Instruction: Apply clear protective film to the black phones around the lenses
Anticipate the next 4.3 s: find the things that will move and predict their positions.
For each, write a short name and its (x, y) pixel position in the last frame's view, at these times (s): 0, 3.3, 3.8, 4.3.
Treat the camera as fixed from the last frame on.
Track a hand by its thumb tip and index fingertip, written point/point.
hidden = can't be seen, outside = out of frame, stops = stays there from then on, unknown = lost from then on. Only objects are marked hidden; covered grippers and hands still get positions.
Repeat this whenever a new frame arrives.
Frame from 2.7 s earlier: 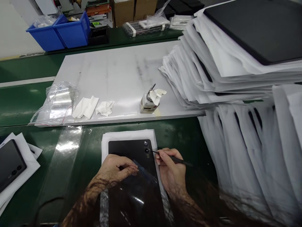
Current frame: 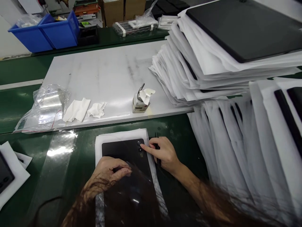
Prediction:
black tweezers: (158, 153) (159, 107) (153, 98) hidden
clear protective film sheet: (128, 192) hidden hidden (102, 198)
right hand: (146, 144)/(147, 145) (148, 100)/(147, 94) (144, 91)/(142, 93) unknown

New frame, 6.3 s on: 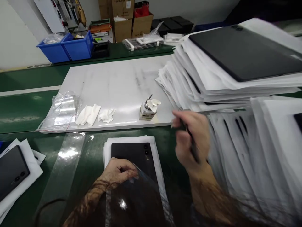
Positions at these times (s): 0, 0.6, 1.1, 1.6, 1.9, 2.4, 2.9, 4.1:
black tweezers: (191, 139) (177, 183) (176, 184) (171, 155) (168, 153) (168, 153) (173, 155) (178, 179)
right hand: (173, 130)/(164, 113) (151, 173)/(154, 179) (151, 174)/(155, 181) (156, 148)/(162, 156) (153, 145)/(159, 152) (152, 145)/(158, 152) (162, 148)/(165, 155) (154, 174)/(161, 181)

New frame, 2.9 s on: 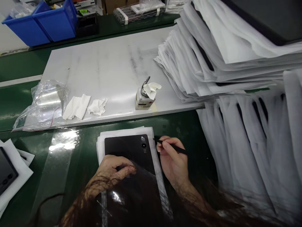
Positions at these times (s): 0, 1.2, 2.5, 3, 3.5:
black tweezers: (174, 147) (179, 174) (169, 153) (164, 161) (159, 155)
right hand: (160, 140)/(164, 146) (152, 168)/(160, 177) (152, 144)/(157, 149) (152, 149)/(144, 149) (148, 142)/(138, 146)

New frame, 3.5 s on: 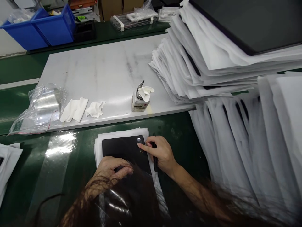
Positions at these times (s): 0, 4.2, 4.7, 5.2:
black tweezers: (155, 154) (156, 149) (157, 142) (153, 143)
small white wiping cloth: (146, 93) (144, 142) (146, 133) (144, 133)
right hand: (144, 143)/(134, 146) (143, 142)/(136, 147) (149, 132)/(141, 135) (142, 133)/(137, 136)

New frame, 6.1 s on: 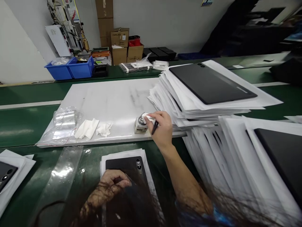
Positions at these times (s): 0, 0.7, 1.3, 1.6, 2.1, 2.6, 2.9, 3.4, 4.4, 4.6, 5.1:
black tweezers: (155, 127) (167, 182) (163, 181) (162, 182) (168, 189) (159, 164) (158, 166) (158, 166) (166, 185) (168, 186) (160, 172)
clear protective film sheet: (125, 202) (125, 210) (123, 212) (124, 213) stops
right hand: (145, 117)/(144, 118) (150, 178)/(153, 182) (147, 183)/(152, 187) (146, 183)/(152, 188) (149, 188)/(155, 195) (145, 158)/(151, 164) (144, 158)/(150, 164) (144, 158)/(149, 164) (154, 189)/(157, 192) (155, 182)/(160, 187) (146, 164)/(151, 171)

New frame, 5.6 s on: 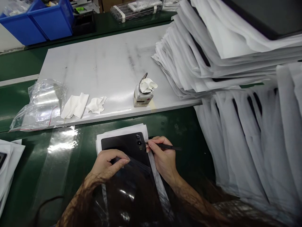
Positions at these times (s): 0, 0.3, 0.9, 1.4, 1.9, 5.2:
black tweezers: (163, 146) (163, 146) (164, 159) (154, 150) (150, 138) (150, 142)
clear protective film sheet: (126, 189) (125, 189) (125, 189) (126, 189) (126, 178) (120, 184)
small white wiping cloth: (148, 85) (148, 85) (148, 85) (148, 85) (148, 85) (138, 131)
left hand: (127, 159)/(129, 159) (127, 159)/(130, 160) (127, 159)/(129, 161) (127, 159)/(129, 160) (126, 151)/(127, 152) (133, 168)/(139, 174)
right hand: (147, 139)/(151, 145) (147, 139)/(151, 145) (150, 146)/(144, 147) (145, 141)/(134, 143) (144, 126)/(140, 129) (143, 135)/(136, 139)

